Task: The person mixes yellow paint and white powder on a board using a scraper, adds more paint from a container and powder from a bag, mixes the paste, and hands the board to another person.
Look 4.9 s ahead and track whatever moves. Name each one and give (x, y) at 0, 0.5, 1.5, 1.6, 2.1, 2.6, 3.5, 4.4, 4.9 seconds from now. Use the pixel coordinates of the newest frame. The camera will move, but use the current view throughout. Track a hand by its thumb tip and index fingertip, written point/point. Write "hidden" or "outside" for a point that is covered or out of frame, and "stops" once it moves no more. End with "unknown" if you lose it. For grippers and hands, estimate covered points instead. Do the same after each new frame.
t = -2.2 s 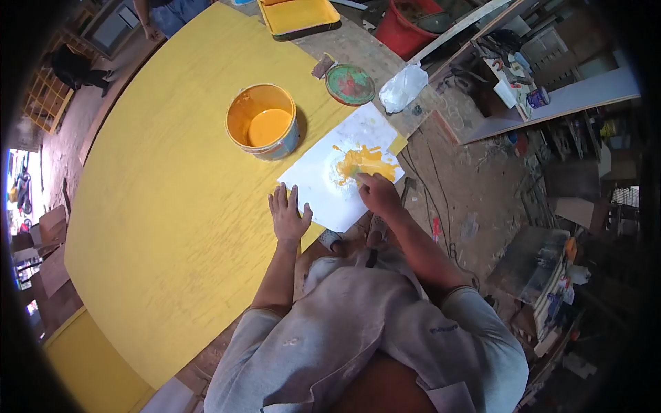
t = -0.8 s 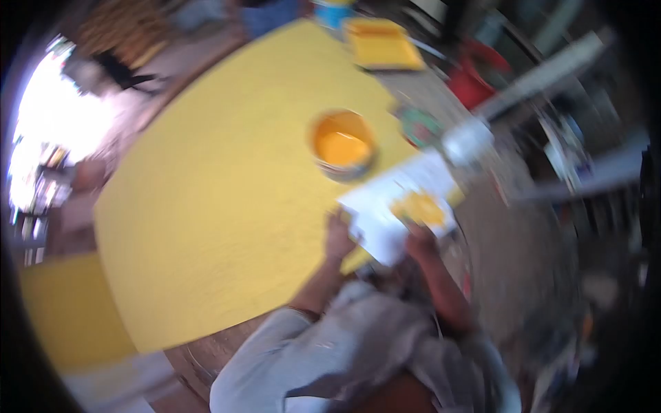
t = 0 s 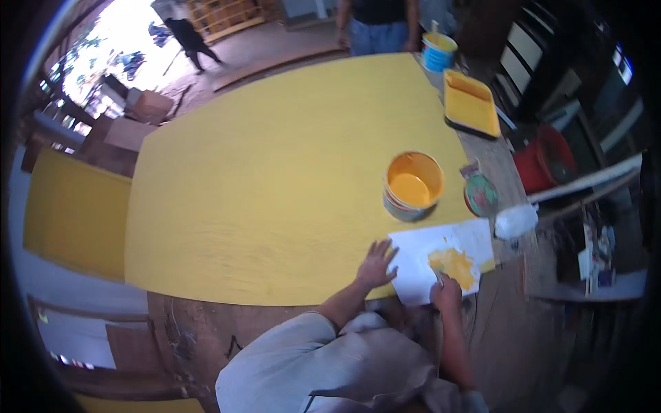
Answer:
metal paint scraper: (439, 277) (448, 267) (445, 273) (445, 277) (453, 292) (460, 276) (453, 265) (454, 263) (453, 270)
right hand: (437, 283)/(441, 272) (446, 276)/(449, 267) (445, 284)/(449, 274) (446, 287)/(448, 278) (461, 296)/(453, 289) (458, 286)/(464, 277) (450, 271)/(454, 265) (455, 271)/(454, 269) (453, 275)/(450, 280)

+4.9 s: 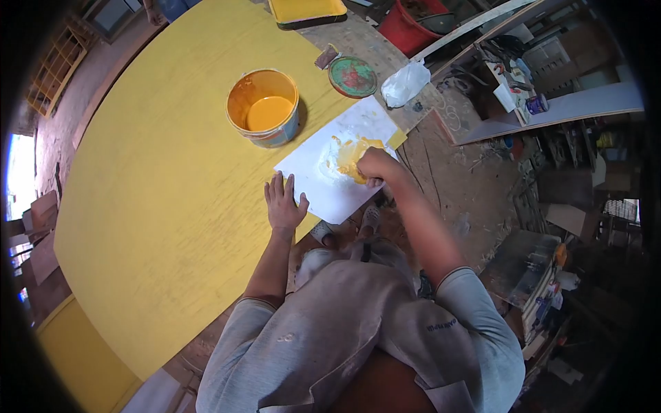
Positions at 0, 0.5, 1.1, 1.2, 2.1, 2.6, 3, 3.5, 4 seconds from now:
metal paint scraper: (360, 164) (382, 167) (357, 162) (358, 168) (355, 166) (375, 182) (364, 177) (365, 170) (368, 172)
right hand: (364, 169)/(365, 176) (390, 167)/(391, 171) (363, 163)/(362, 166) (359, 172)/(356, 162) (361, 178)/(356, 168) (385, 185)/(377, 180) (374, 175)/(363, 173) (376, 184)/(366, 174) (381, 184)/(370, 175)

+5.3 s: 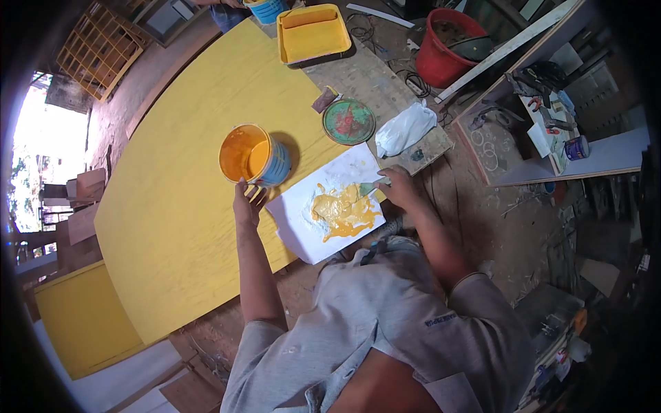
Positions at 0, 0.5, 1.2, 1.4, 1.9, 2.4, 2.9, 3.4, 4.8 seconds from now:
metal paint scraper: (372, 187) (371, 189) (363, 215) (362, 217) (351, 214) (355, 215) (353, 215) (354, 216) (368, 218)
yellow paint bucket with blue label: (254, 156) (254, 170) (296, 168) (298, 168) (299, 169) (301, 173) (301, 173) (300, 174) (271, 164)
left hand: (240, 177)/(248, 182) (262, 194)/(272, 187) (287, 209)/(271, 185) (288, 210)/(266, 183) (288, 214)/(263, 184) (291, 217)/(265, 188) (291, 216)/(266, 188) (291, 217)/(265, 189) (267, 192)/(274, 182)
right hand: (377, 184)/(380, 173) (382, 192)/(384, 178) (369, 224)/(374, 209) (363, 224)/(369, 211) (356, 222)/(360, 211) (359, 223)/(363, 211) (358, 224)/(362, 212) (357, 225)/(361, 213) (375, 218)/(375, 218)

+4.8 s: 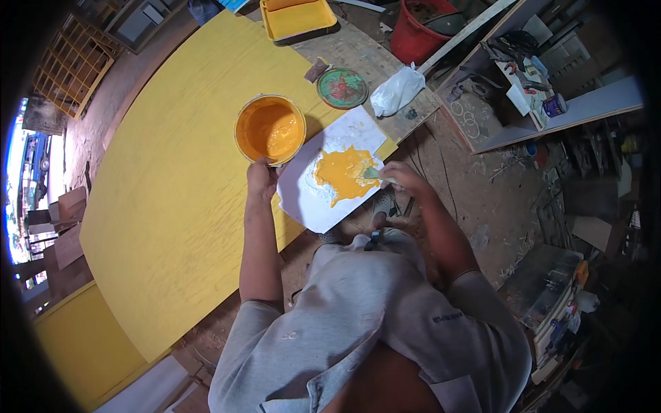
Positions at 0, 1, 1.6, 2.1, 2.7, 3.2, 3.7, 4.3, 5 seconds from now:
metal paint scraper: (375, 174) (338, 163) (356, 184) (348, 209) (340, 187) (366, 185) (382, 169) (347, 159) (336, 153)
yellow paint bucket with blue label: (271, 130) (252, 125) stops
left hand: (270, 156)/(275, 148) (271, 177)/(261, 173) (282, 194)/(270, 181) stops
right hand: (382, 173)/(381, 174) (344, 163)/(346, 159) (365, 185)/(364, 184) (348, 209)/(350, 211) (343, 189)/(340, 191) (371, 186)/(371, 187) (389, 168)/(388, 169) (353, 159)/(353, 156) (343, 148)/(342, 148)

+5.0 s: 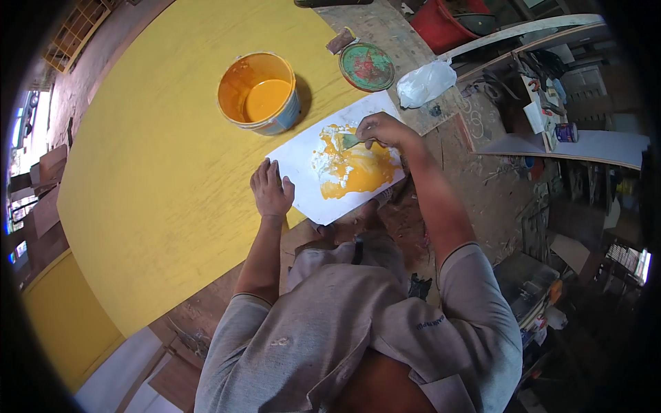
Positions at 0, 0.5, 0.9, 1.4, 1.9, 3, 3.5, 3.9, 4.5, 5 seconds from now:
metal paint scraper: (353, 140) (392, 179) (356, 170) (358, 173) (349, 167) (340, 137) (343, 160) (347, 160) (340, 171) (340, 172)
right hand: (363, 136)/(361, 136) (402, 180)/(399, 180) (362, 174)/(362, 167) (364, 186)/(356, 174) (362, 184)/(350, 171) (348, 147)/(345, 138) (348, 172)/(343, 159) (354, 178)/(347, 163) (347, 186)/(340, 174) (348, 184)/(340, 173)

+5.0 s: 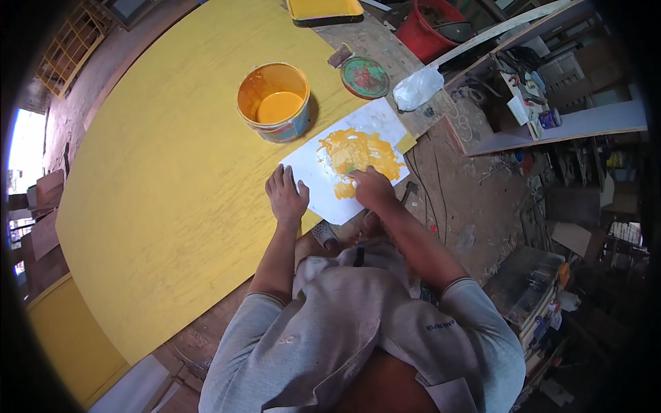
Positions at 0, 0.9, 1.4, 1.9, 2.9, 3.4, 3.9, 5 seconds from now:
metal paint scraper: (352, 170) (360, 165) (370, 168) (376, 181) (406, 183) (370, 180) (371, 183) (402, 193)
left hand: (300, 183)/(289, 168) (299, 182)/(288, 168) (300, 183)/(289, 168) (302, 183)/(291, 167) (302, 183)/(291, 167) (300, 182)/(288, 167) (300, 182)/(288, 168) (310, 209)/(306, 211)
right hand: (360, 181)/(351, 172) (367, 177)/(360, 168) (377, 175)/(372, 165) (387, 181)/(377, 178) (416, 186)/(408, 181) (382, 189)/(372, 182) (384, 188)/(373, 184) (412, 194)/(402, 188)

